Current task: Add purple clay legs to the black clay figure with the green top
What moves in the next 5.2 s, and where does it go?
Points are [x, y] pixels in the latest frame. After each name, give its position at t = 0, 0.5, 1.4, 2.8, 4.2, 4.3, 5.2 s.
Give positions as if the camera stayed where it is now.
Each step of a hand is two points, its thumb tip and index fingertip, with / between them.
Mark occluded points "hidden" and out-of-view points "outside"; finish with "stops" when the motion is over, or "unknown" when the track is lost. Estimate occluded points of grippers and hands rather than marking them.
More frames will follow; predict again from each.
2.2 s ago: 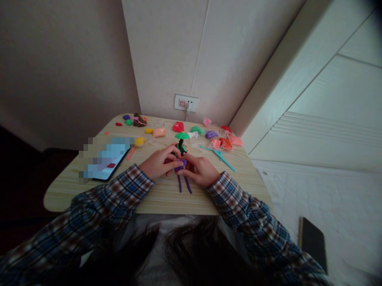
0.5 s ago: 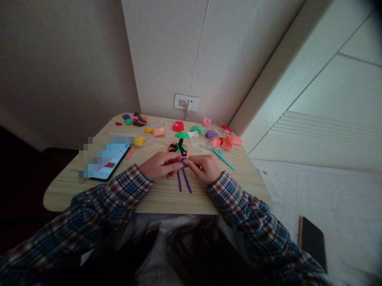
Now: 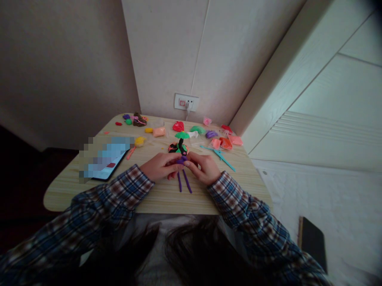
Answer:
purple clay lump: [182, 160] [182, 162] [183, 166] [183, 166] [181, 167] stops
left hand: [186, 167]/[185, 167] [184, 158]/[177, 173] [186, 165]/[180, 169] [185, 163]/[182, 166] [182, 166]/[180, 169] [181, 166]/[179, 169] [179, 167]/[180, 169]
right hand: [184, 163]/[188, 168] [182, 165]/[184, 165] [182, 167]/[188, 173] [182, 167]/[187, 172] [180, 171]/[182, 173] stops

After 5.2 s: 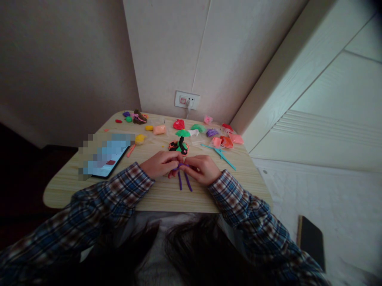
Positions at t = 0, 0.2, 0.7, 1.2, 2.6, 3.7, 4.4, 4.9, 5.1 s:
purple clay lump: [180, 167] [180, 167] [182, 165] [182, 166] [182, 167] [182, 168] [185, 159] stops
left hand: [179, 165]/[180, 167] [180, 165]/[180, 167] [185, 161]/[181, 167] [185, 163]/[179, 168] [184, 163]/[178, 170] [183, 165]/[171, 175] [184, 160]/[181, 164] stops
right hand: [180, 169]/[181, 170] [180, 170]/[182, 171] [181, 168]/[183, 170] [181, 169]/[184, 172] [181, 169]/[184, 172] [182, 168]/[188, 174] [189, 156]/[190, 162] [188, 157]/[186, 160] [184, 162]/[183, 160]

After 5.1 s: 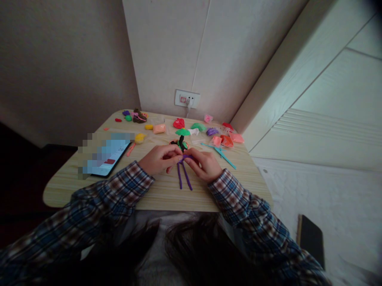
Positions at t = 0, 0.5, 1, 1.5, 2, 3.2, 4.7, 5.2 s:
purple clay lump: [184, 158] [186, 159] [186, 158] [181, 160] [181, 160] [170, 156] stops
left hand: [183, 159]/[180, 160] [183, 160]/[180, 161] [184, 160]/[181, 162] [183, 158]/[178, 165] [184, 159]/[180, 163] [182, 157]/[182, 159] [176, 161]/[180, 164] [175, 161]/[180, 163]
right hand: [184, 160]/[183, 159] [184, 162]/[184, 163] [188, 159]/[190, 164] [192, 154]/[193, 160] [195, 149]/[191, 151] [193, 151]/[189, 152] stops

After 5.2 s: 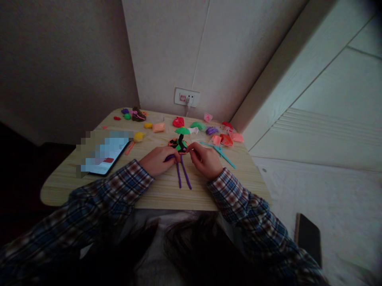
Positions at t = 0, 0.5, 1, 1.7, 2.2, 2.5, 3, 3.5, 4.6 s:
left hand: [174, 160]/[179, 162] [175, 160]/[180, 163] [176, 162]/[181, 166] [180, 163]/[183, 164] [182, 162]/[180, 160] [182, 162]/[178, 160] [183, 161]/[177, 158] [183, 162]/[176, 155] [185, 163]/[185, 158]
right hand: [191, 153]/[187, 152] [189, 155]/[184, 155] [186, 159]/[182, 159] [186, 158]/[182, 158] [186, 158]/[182, 158] [185, 160]/[181, 160] [183, 163]/[180, 157] [182, 163]/[178, 156] [184, 160]/[183, 157]

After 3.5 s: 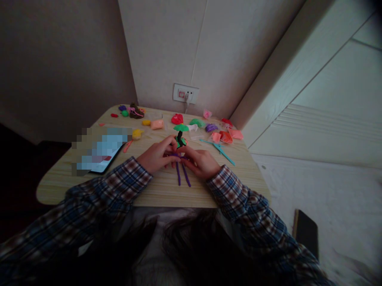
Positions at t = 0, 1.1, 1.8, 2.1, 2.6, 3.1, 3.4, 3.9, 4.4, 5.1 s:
purple clay lump: [176, 155] [175, 155] [172, 153] [168, 147] [171, 147] [174, 148] [176, 153] [167, 145] [162, 144] [161, 148]
left hand: [182, 159]/[174, 152] [184, 160]/[183, 155] [183, 156]/[180, 158] [177, 149]/[176, 152] [179, 149]/[180, 149] [181, 157]/[182, 145] [183, 160]/[180, 155] [177, 148]/[179, 149] [169, 144]/[171, 143] [163, 150]/[166, 149]
right hand: [181, 160]/[177, 154] [183, 157]/[182, 155] [187, 151]/[183, 151] [185, 149]/[186, 151] [189, 148]/[186, 151] [189, 148]/[186, 150] [190, 149]/[186, 148] stops

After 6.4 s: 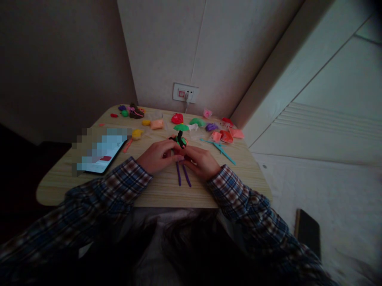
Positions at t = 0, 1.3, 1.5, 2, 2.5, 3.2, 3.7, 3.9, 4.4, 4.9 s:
right hand: [180, 161]/[178, 158] [180, 160]/[182, 158] [181, 159]/[185, 159] [183, 158]/[179, 156] [184, 157]/[179, 154] [182, 158]/[180, 156] [182, 155]/[182, 155] [181, 153]/[181, 154] [181, 153]/[180, 153] [179, 157]/[179, 150]

